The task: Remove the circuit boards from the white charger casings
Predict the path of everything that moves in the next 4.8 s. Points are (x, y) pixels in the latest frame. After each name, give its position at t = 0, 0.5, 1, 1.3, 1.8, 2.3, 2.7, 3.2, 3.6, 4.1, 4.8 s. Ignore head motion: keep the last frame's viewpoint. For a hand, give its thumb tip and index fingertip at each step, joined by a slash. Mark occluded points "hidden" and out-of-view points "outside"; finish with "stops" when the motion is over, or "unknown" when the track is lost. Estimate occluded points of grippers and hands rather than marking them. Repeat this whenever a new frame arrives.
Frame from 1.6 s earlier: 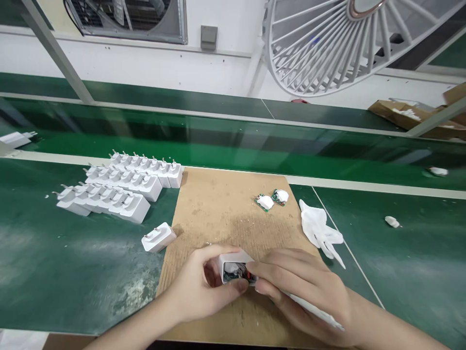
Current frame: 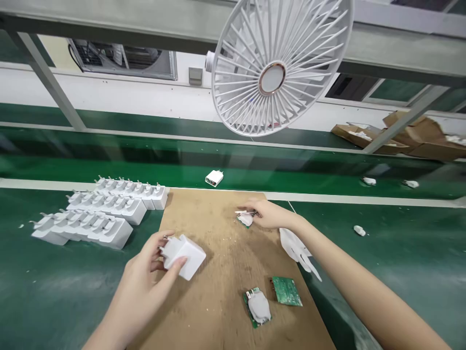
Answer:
tweezers with white-wrapped handle: (248, 212) (252, 218) (260, 230) (263, 234) (265, 237) (262, 305) (252, 305) (249, 303) (248, 304) (244, 304) (229, 281)
white charger casing: (185, 257) (199, 250) (203, 257) (202, 260) (200, 258) (203, 263) (203, 265) (202, 265) (202, 265) (203, 267) (207, 277)
green circuit board with white putty: (245, 220) (245, 220) (250, 232) (251, 235) (250, 235) (226, 271) (222, 269) (221, 267) (221, 268) (219, 267) (207, 281)
left hand: (181, 250)/(174, 233) (195, 241)/(190, 231) (195, 240)/(195, 233) (195, 243)/(196, 233) (193, 242)/(194, 235) (194, 245)/(194, 239) (195, 247)/(195, 240) (194, 247)/(194, 240) (194, 247)/(194, 239) (194, 249)/(194, 240) (198, 250)/(205, 249)
right hand: (243, 217)/(238, 209) (248, 223)/(244, 216) (256, 237)/(251, 229) (260, 240)/(257, 233) (256, 240)/(252, 234) (243, 287)/(235, 258) (241, 282)/(234, 260) (241, 278)/(231, 260) (239, 281)/(230, 259) (239, 282)/(228, 259) (225, 284)/(207, 254)

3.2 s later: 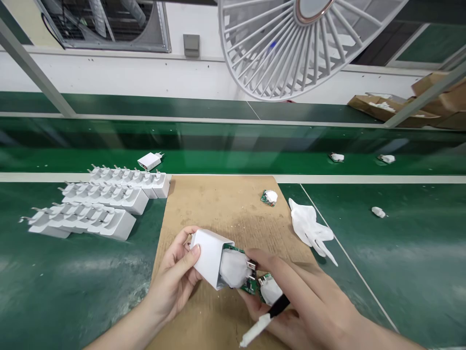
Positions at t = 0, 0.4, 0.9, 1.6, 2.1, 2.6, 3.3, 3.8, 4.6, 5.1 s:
tweezers with white-wrapped handle: (274, 311) (272, 312) (267, 313) (245, 280) (248, 284) (313, 319) (284, 316) (296, 319) (316, 261) hidden
white charger casing: (211, 258) (210, 257) (210, 259) (211, 279) (202, 275) (205, 276) (205, 279) (202, 278) (154, 281) (145, 129)
green circuit board with white putty: (237, 268) (235, 269) (232, 269) (215, 287) (191, 280) (204, 281) (206, 287) (205, 285) (182, 261) (182, 149)
left hand: (201, 242)/(202, 232) (201, 242)/(200, 231) (202, 243)/(201, 232) (206, 243)/(214, 241) (217, 283)/(223, 253) (223, 282)/(218, 252) (230, 289)/(221, 259) (224, 281)/(217, 255) (207, 253)/(205, 235) (126, 223)/(117, 210)
right hand: (260, 279)/(247, 259) (258, 282)/(246, 257) (259, 284)/(243, 258) (239, 281)/(217, 250) (237, 278)/(213, 257) (260, 303)/(246, 304) (245, 287)/(226, 295) (253, 290)/(237, 303) (258, 249)/(238, 254) (189, 164)/(193, 156)

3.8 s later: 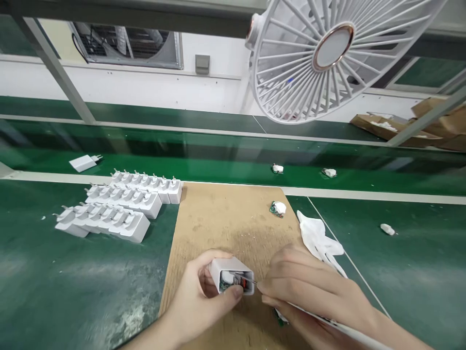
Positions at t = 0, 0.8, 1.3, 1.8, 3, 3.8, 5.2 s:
tweezers with white-wrapped handle: (320, 319) (337, 264) hidden hidden hidden outside (259, 290)
white charger casing: (232, 276) (215, 261) (197, 152) (120, 158) stops
white charger casing: (136, 227) (136, 227) (136, 227) hidden (220, 291) (235, 309) (225, 273)
green circuit board with white putty: (236, 282) (219, 252) (208, 164) hidden hidden hidden hidden
green circuit board with white putty: (277, 168) (277, 168) (277, 168) (254, 159) outside (285, 340) (234, 288)
left hand: (243, 285)/(234, 261) (228, 257)/(222, 240) (149, 225)/(139, 212) unknown
right hand: (275, 293)/(263, 303) (281, 252)/(263, 256) (204, 173)/(207, 165) (249, 162)/(249, 157) outside/(336, 347) (326, 345)/(290, 314) (237, 274)/(230, 248)

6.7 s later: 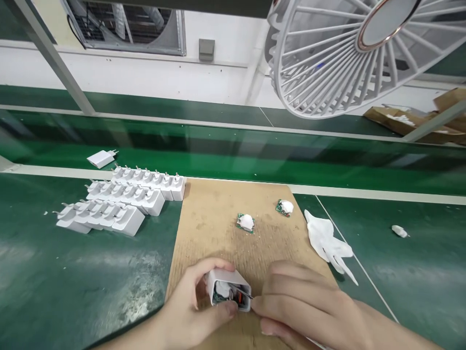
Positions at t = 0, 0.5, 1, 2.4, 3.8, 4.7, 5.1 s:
tweezers with white-wrapped handle: (288, 324) (284, 334) (290, 327) (240, 252) hidden (309, 258) (309, 283)
white charger casing: (229, 290) (225, 291) (225, 282) (214, 251) (219, 165) stops
white charger casing: (132, 221) (132, 221) (132, 221) (132, 221) (173, 230) (223, 243) (228, 262)
green circuit board with white putty: (230, 295) (227, 295) (226, 284) (211, 257) hidden hidden hidden
green circuit board with white putty: (245, 223) (245, 223) (245, 223) (245, 223) (245, 223) (276, 250) (267, 285)
left hand: (236, 303)/(232, 269) (235, 302)/(233, 273) (232, 289)/(230, 268) (221, 264)/(207, 228) (171, 225)/(160, 211) (216, 233)/(220, 224) (220, 261)/(236, 245)
right hand: (266, 316)/(252, 316) (256, 296)/(239, 306) (258, 305)/(240, 303) (232, 262)/(214, 241) (256, 225)/(243, 222) (284, 259)/(275, 235) (277, 292)/(264, 261)

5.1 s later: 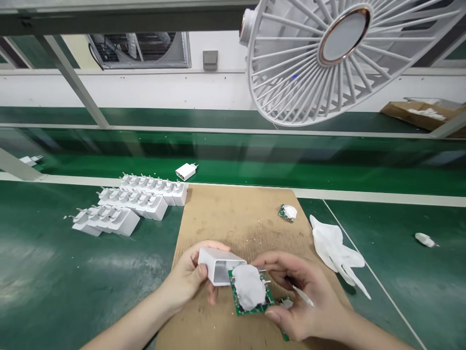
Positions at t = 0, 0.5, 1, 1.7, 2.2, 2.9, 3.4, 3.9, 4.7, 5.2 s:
tweezers with white-wrapped handle: (297, 290) (295, 300) (305, 322) (290, 332) (284, 339) (273, 338) (299, 293) (255, 327) (320, 278) (251, 292)
white charger casing: (221, 266) (212, 268) (215, 275) (216, 280) (215, 284) (219, 285) (214, 292) (221, 322) (216, 279) (216, 279)
green circuit board with white putty: (250, 289) (247, 302) (245, 288) (239, 289) (237, 292) (235, 292) (225, 292) (229, 322) (221, 281) (221, 280)
left hand: (208, 264)/(229, 250) (204, 238)/(216, 251) (209, 249)/(222, 264) (214, 253)/(225, 267) (214, 254)/(225, 270) (214, 253)/(223, 271) (206, 253)/(224, 276) (214, 254)/(236, 287) (225, 288)/(230, 266) (226, 287)/(230, 265)
right hand: (265, 298)/(253, 266) (256, 314)/(247, 276) (262, 296)/(256, 269) (269, 293)/(248, 268) (266, 301)/(246, 271) (258, 300)/(240, 275) (239, 345)/(234, 318) (244, 313)/(217, 291) (331, 279)/(264, 257) (278, 322)/(256, 305)

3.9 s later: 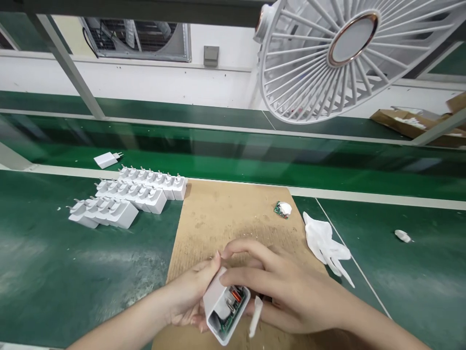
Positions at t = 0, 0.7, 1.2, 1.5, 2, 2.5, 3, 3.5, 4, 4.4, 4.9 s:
tweezers with white-wrapped handle: (258, 309) (321, 262) (255, 278) (254, 276) (245, 280) (246, 281) (247, 283) (274, 324) (290, 300) (274, 291) (275, 304)
white charger casing: (226, 305) (224, 268) (224, 269) (225, 270) (227, 274) (226, 274) (227, 276) (225, 280) (224, 272) (220, 274) (220, 275)
green circuit board with white putty: (229, 308) (224, 269) (224, 269) (225, 270) (227, 275) (226, 274) (227, 277) (227, 283) (227, 272) (222, 275) (222, 276)
left hand: (215, 246)/(235, 277) (228, 276)/(232, 256) (229, 275)/(231, 255) (229, 276)/(231, 256) (230, 281)/(232, 258) (228, 281)/(229, 259) (231, 285)/(233, 260) (234, 288)/(237, 269) (232, 277)/(231, 261) (229, 280)/(230, 262) (231, 281)/(232, 262)
right hand: (246, 297)/(222, 278) (331, 262)/(267, 245) (280, 302)/(259, 289) (278, 299)/(259, 287) (268, 307)/(244, 290) unknown

